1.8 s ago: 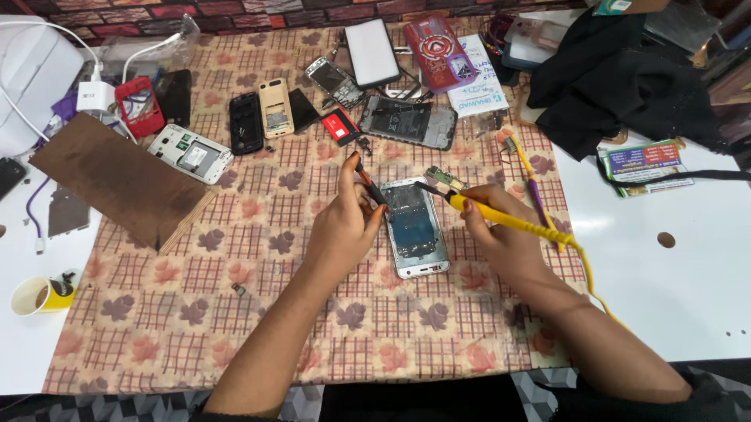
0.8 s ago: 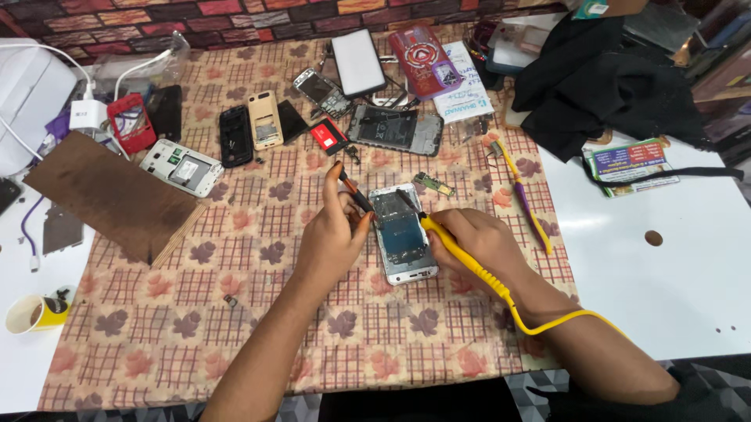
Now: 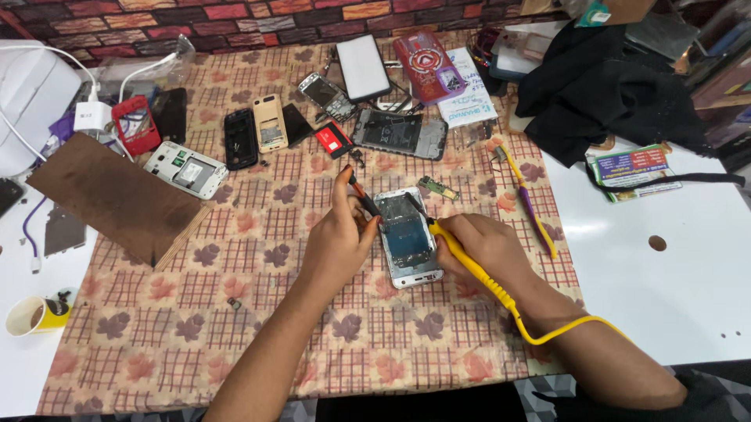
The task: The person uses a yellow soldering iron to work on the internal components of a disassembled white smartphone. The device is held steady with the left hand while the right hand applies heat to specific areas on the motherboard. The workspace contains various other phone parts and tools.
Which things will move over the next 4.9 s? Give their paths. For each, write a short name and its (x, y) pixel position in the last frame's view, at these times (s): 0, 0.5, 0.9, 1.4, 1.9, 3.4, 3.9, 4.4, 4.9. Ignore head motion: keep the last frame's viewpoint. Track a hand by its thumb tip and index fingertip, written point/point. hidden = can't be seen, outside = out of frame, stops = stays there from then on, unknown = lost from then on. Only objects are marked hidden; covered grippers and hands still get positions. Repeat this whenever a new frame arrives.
yellow soldering iron: (460, 253) (435, 279) (463, 246) (463, 251) (455, 256) (446, 269) (446, 271) (443, 276) (480, 233)
left hand: (376, 221)/(343, 169) (377, 220)/(344, 168) (375, 220)/(345, 168) (372, 216)/(341, 169) (372, 216)/(343, 171) (380, 219)/(360, 179) (375, 216)/(350, 177) stops
right hand: (440, 241)/(443, 226) (424, 261)/(433, 254) (445, 233)/(449, 219) (442, 240)/(446, 225) (437, 247)/(440, 231) (431, 259)/(438, 244) (431, 259)/(436, 244) (428, 265)/(437, 252) (459, 223)/(459, 220)

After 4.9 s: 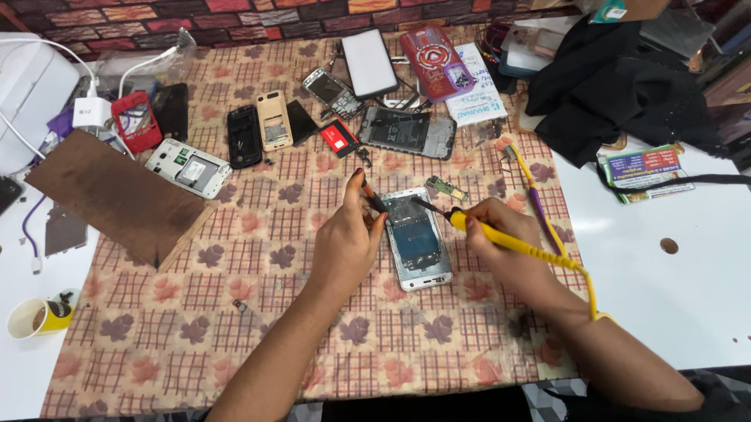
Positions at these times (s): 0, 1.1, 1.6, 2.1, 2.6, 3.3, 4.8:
yellow soldering iron: (490, 234) (442, 289) (465, 267) (469, 266) (515, 195) (505, 195) (494, 169)
right hand: (468, 225)/(468, 222) (432, 271)/(439, 260) (445, 247)/(450, 236) (445, 245)/(452, 238) (487, 195)/(483, 182) (478, 198)/(475, 191) (466, 176)/(469, 176)

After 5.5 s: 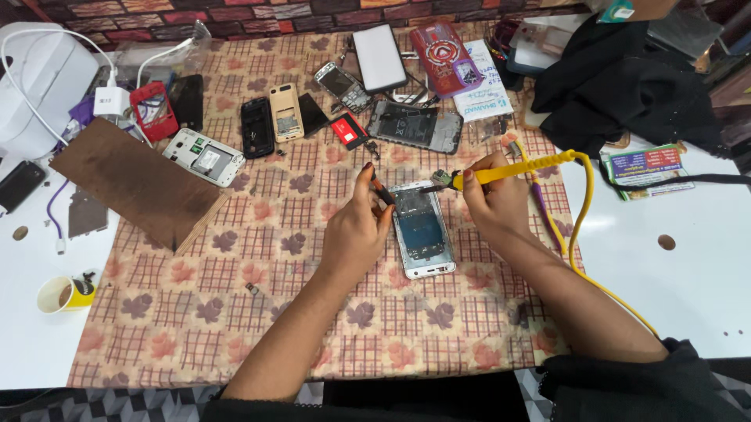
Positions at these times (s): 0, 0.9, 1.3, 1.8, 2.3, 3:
yellow soldering iron: (495, 173) (493, 185) (500, 171) (487, 190) (487, 194) (480, 198)
right hand: (466, 172)/(474, 175) (461, 182)/(470, 183) (470, 169)/(477, 173) (457, 188)/(466, 186) (458, 189)/(467, 185) (450, 194)/(461, 189)

